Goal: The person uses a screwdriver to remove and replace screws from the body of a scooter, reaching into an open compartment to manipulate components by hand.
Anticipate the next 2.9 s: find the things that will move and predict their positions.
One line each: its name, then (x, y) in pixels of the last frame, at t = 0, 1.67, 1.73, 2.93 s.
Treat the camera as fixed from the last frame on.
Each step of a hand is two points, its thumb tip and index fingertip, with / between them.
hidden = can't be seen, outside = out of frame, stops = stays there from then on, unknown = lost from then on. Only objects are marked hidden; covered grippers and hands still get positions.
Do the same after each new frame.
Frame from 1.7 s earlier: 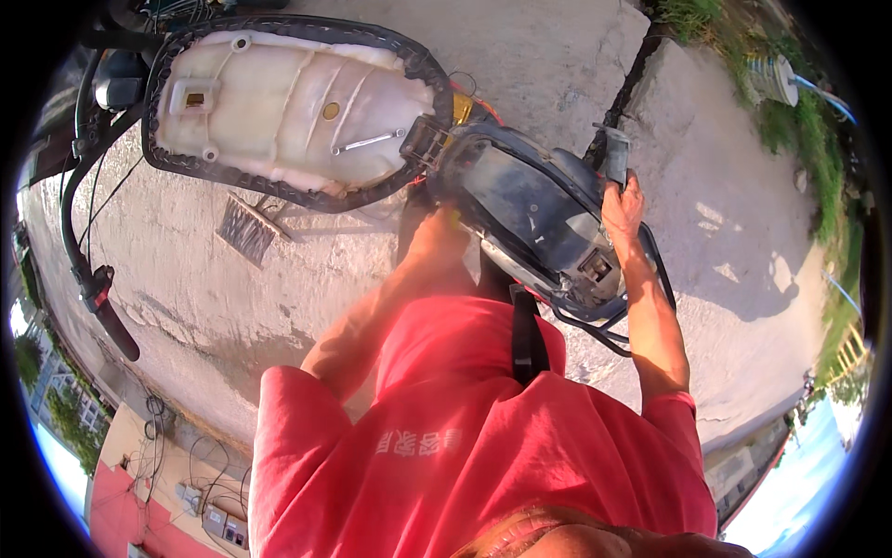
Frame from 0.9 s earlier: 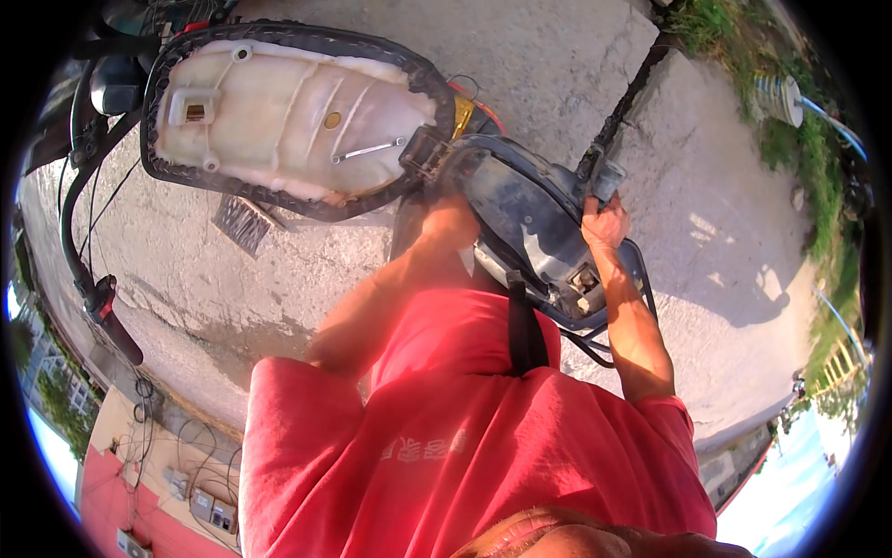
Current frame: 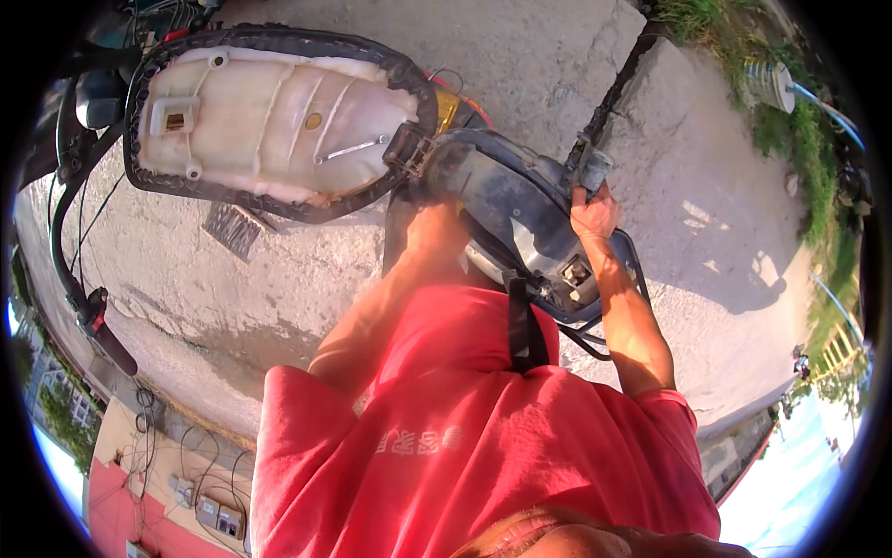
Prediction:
left hand: (460, 222)/(456, 198) (465, 196)/(462, 179) (461, 198)/(459, 179) (452, 214)/(452, 190)

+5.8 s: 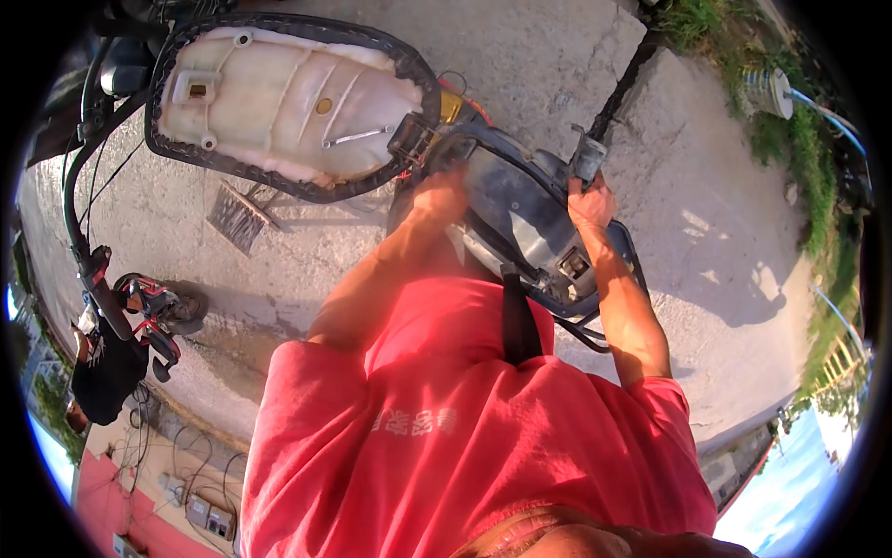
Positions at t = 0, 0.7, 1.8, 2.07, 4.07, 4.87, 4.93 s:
yellow-handled screwdriver: hidden (442, 209) (426, 199) (417, 192) (396, 197) stops
left hand: (457, 188)/(463, 165) (448, 220)/(441, 212) (438, 224)/(440, 204) (425, 210)/(425, 194) (404, 210)/(399, 197) stops
right hand: (575, 173)/(587, 169) (576, 174)/(584, 173) (463, 236)/(460, 233) (458, 227)/(459, 222) (454, 176)/(468, 165) (444, 171)/(462, 151) (442, 171)/(461, 149)

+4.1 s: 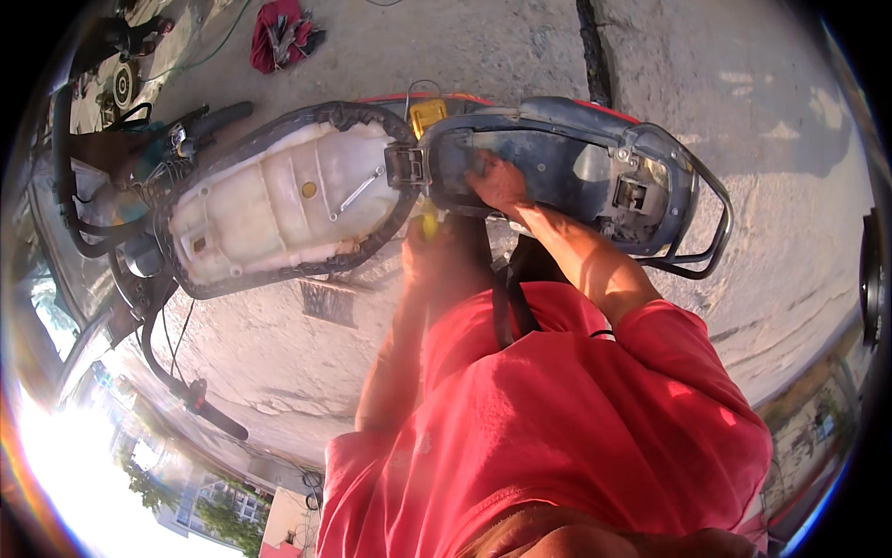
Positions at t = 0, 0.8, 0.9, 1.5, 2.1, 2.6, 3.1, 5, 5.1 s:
yellow-handled screwdriver: (429, 222) (432, 219) (431, 219) (432, 215) (430, 223) (463, 216) (515, 225) (488, 241) (488, 242)
small metal screws: hidden hidden hidden hidden hidden (526, 211) hidden (527, 190) (527, 190)
left hand: (442, 230)/(433, 220) (444, 229)/(434, 220) (443, 229)/(433, 219) (444, 228)/(434, 219) (453, 225)/(449, 232) (489, 225)/(485, 220) (516, 233)/(514, 215) (477, 271)/(473, 237) (477, 271)/(473, 237)
right hand: (469, 174)/(479, 155) (457, 175)/(464, 146) (456, 175)/(461, 145) (456, 175)/(461, 145) (525, 203)/(509, 191) (545, 180)/(506, 190) (533, 189)/(496, 203) (537, 170)/(527, 174) (537, 170)/(527, 174)

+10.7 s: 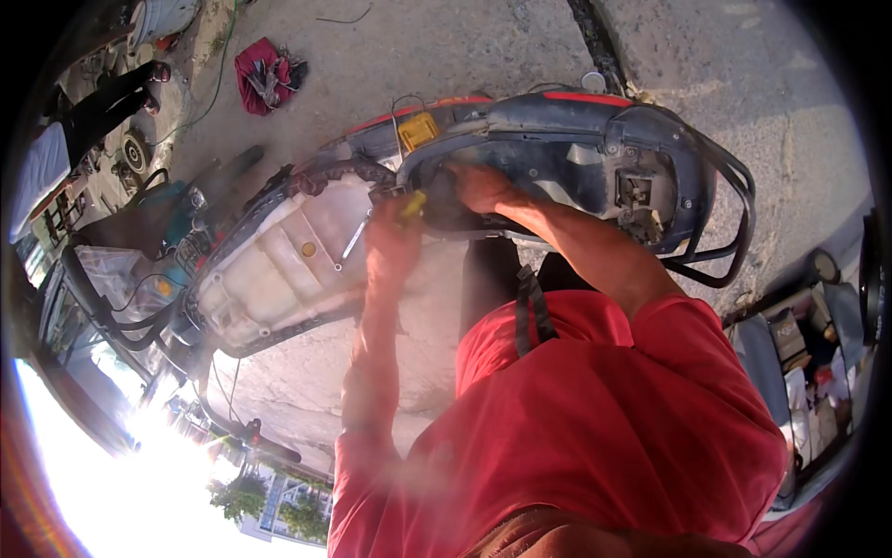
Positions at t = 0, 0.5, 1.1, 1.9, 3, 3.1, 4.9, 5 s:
yellow-handled screwdriver: (414, 204) (416, 198) (416, 200) (405, 206) (396, 210) (398, 210) (423, 199) (425, 197)
left hand: (413, 215)/(410, 195) (416, 208)/(410, 192) (412, 213)/(409, 195) (404, 218)/(394, 207) (390, 222)/(389, 204) (393, 223)/(392, 205) (427, 205)/(416, 202) (428, 204)/(417, 203)
right hand: (462, 183)/(447, 166) (463, 188)/(444, 165) (465, 211)/(464, 206) (436, 202)/(433, 185) (433, 213)/(434, 201) (426, 218)/(427, 209) (556, 80)/(537, 70) (532, 80)/(513, 70)

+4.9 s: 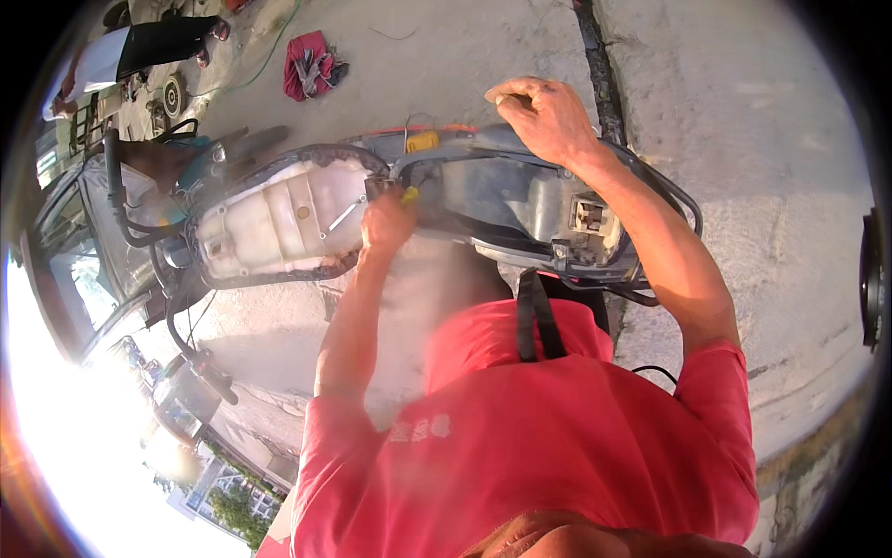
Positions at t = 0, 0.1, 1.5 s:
right hand: (523, 105)/(513, 98) (504, 102)/(494, 95) (514, 89)/(523, 91)

